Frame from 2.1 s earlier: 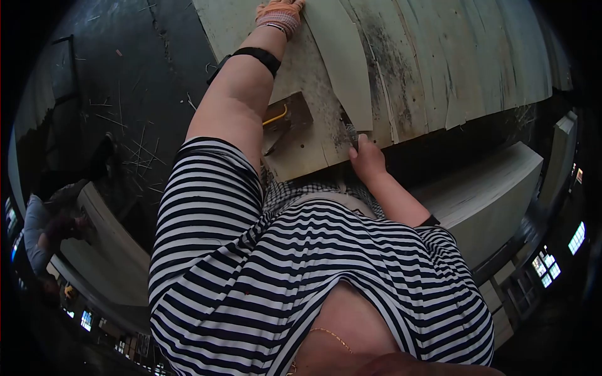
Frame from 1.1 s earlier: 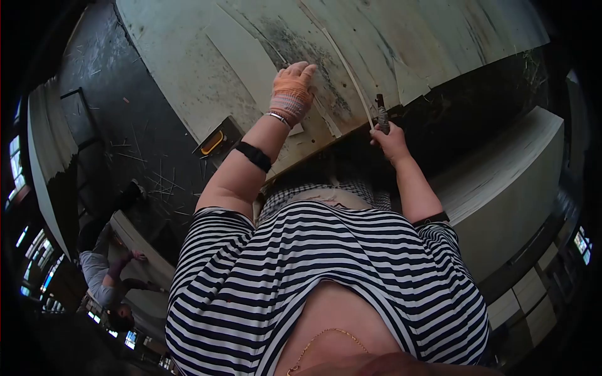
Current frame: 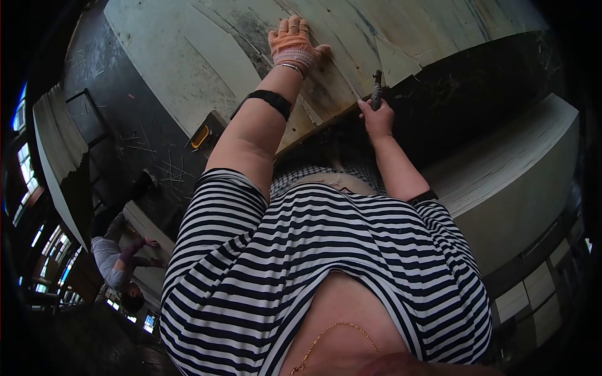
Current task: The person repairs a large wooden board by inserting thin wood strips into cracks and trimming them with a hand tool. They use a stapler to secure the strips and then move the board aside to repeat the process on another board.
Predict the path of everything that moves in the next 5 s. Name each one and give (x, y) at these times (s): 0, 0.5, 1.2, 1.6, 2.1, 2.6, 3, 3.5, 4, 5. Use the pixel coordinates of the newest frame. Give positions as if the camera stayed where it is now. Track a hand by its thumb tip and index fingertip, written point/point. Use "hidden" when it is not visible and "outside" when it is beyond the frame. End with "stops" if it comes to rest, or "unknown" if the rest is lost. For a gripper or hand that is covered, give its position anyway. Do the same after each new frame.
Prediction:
utility knife with wrapped handle: (376, 92) (376, 94) (377, 97) (376, 96) (372, 89) (376, 94) (381, 97) (388, 93) (385, 83) (377, 93)
thin wood strip: (340, 71) (345, 78) (344, 77) (351, 87) (349, 82) (346, 82) (347, 79) (347, 80) (345, 70) (346, 78)
left hand: (326, 45)/(301, 18) (335, 59)/(312, 28) (334, 59)/(311, 27) (347, 80)/(326, 46) unknown
right hand: (360, 100)/(366, 104) (359, 102)/(365, 107) (359, 105)/(366, 107) (360, 104)/(366, 108) (361, 100)/(365, 102) (357, 103)/(362, 103) (362, 105)/(367, 107) (361, 92)/(361, 96) (373, 89)/(378, 90) (358, 96)/(359, 104)

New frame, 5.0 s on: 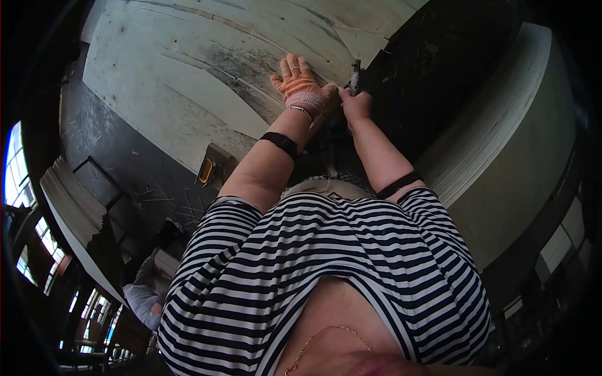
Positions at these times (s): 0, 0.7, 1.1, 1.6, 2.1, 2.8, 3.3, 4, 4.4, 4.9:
metal stapler with yellow grip: (213, 167) (213, 167) (213, 167) (206, 171) (213, 155) (267, 65) (269, 63) (289, 75) (311, 84) (314, 84)
thin wood strip: (319, 74) (315, 76) (303, 70) stops
left hand: (332, 83)/(297, 56) (327, 82)/(297, 56) (305, 97)/(291, 74) (217, 177)/(207, 171) (216, 156)/(216, 157) (279, 58)/(266, 66) (283, 54)/(267, 61) (289, 84)/(284, 81) (301, 84)/(302, 83) (316, 91)/(305, 82)

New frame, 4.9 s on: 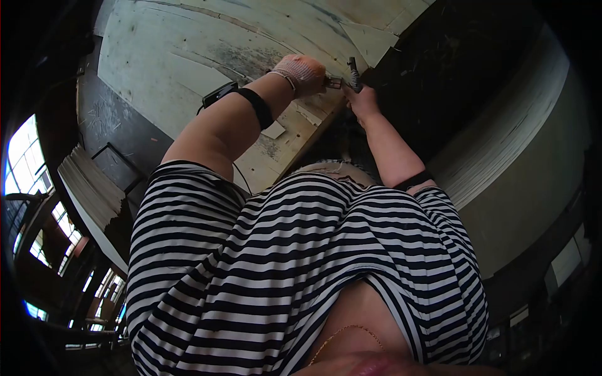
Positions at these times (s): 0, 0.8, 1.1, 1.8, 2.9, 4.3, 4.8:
utility knife with wrapped handle: (355, 76) (372, 139) (366, 138) (350, 117) (321, 107) (172, 80) (194, 85)
metal stapler with yellow grip: (322, 82) (251, 113) (221, 158) (210, 162) stops
left hand: (321, 91)/(311, 82) (249, 126)/(243, 119) (230, 167)/(217, 160) (345, 83)/(329, 72) (252, 148)/(232, 134) unknown
right hand: (339, 87)/(344, 92) (358, 146)/(366, 147) (355, 141)/(362, 147) (344, 112)/(344, 120) (315, 127)/(324, 115) (178, 87)/(182, 75) (198, 93)/(204, 80)

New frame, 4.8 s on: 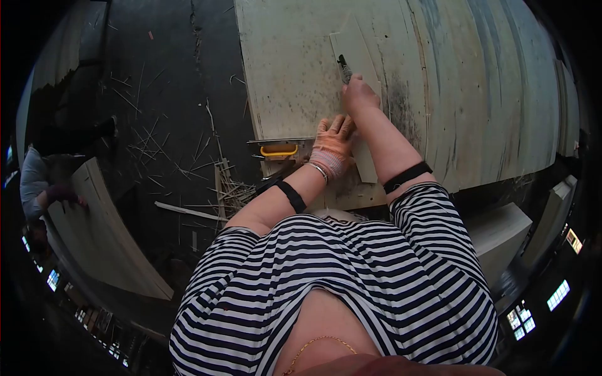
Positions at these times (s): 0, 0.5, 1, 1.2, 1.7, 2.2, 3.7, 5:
utility knife with wrapped handle: (345, 71) (352, 108) (362, 176) (339, 138) (416, 142) (440, 106) (441, 101) (441, 108)
thin wood strip: hidden (348, 112) (348, 112) (337, 100) (408, 110) (425, 93) (425, 90) (428, 112)
left hand: (351, 153)/(354, 129) (338, 52)/(344, 39) (335, 59)/(341, 46) (324, 78)/(324, 63) (386, 109)/(382, 88) (420, 72)/(418, 53) (423, 50)/(422, 29) (428, 105)/(427, 71)
right hand: (344, 84)/(357, 81) (353, 121)/(363, 118) (360, 187)/(369, 180) (347, 153)/(351, 144) (406, 152)/(407, 151) (428, 118)/(430, 117) (431, 109)/(431, 109) (427, 115)/(429, 118)

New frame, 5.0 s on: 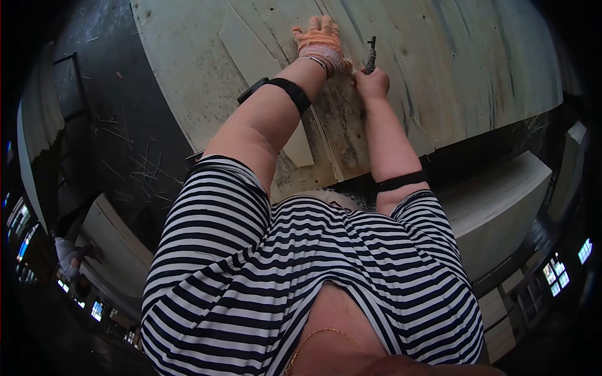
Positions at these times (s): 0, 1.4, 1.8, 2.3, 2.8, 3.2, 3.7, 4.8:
utility knife with wrapped handle: (371, 58) (380, 74) (356, 38) stops
metal stapler with yellow grip: (195, 159) (195, 159) (195, 159) (195, 159) (213, 162) (266, 56) outside (334, 44)
thin wood strip: (351, 69) (358, 85) (351, 73) (351, 69) (352, 72) (352, 75) (356, 100) (356, 100)
left hand: (347, 60)/(332, 22) (346, 55)/(334, 22) (340, 48)/(332, 22) (324, 37)/(305, 25) (218, 160)/(214, 144) (282, 51)/(263, 38) outside (345, 58)/(326, 48)
right hand: (354, 72)/(358, 74) (361, 82)/(374, 86) (345, 55)/(361, 50) (344, 57)/(358, 48) (344, 56)/(358, 49) (344, 57)/(357, 50) (346, 55)/(356, 50) (348, 54)/(358, 48)

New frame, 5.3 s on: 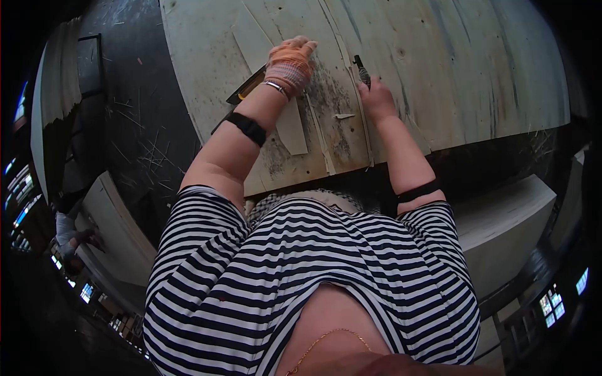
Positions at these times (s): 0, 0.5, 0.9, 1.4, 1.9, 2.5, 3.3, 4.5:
utility knife with wrapped handle: (363, 73) (354, 69) (355, 78) (353, 83) (349, 76) (351, 84) (384, 117) (374, 66)
metal stapler with yellow grip: (249, 89) (249, 89) (249, 89) (249, 89) (249, 89) (249, 89) (249, 89) (334, 93)
left hand: (311, 62)/(313, 42) (333, 60)/(343, 44) (334, 60)/(343, 43) (345, 60)/(341, 45) (343, 60)/(341, 43) (343, 59)/(341, 42) (349, 99)/(344, 70) (339, 110)/(333, 104)
right hand: (359, 81)/(369, 83) (355, 80)/(360, 78) (360, 90)/(366, 85) (345, 89)/(353, 93) (341, 81)/(348, 86) (345, 97)/(355, 98) (371, 125)/(380, 126) (357, 81)/(376, 78)

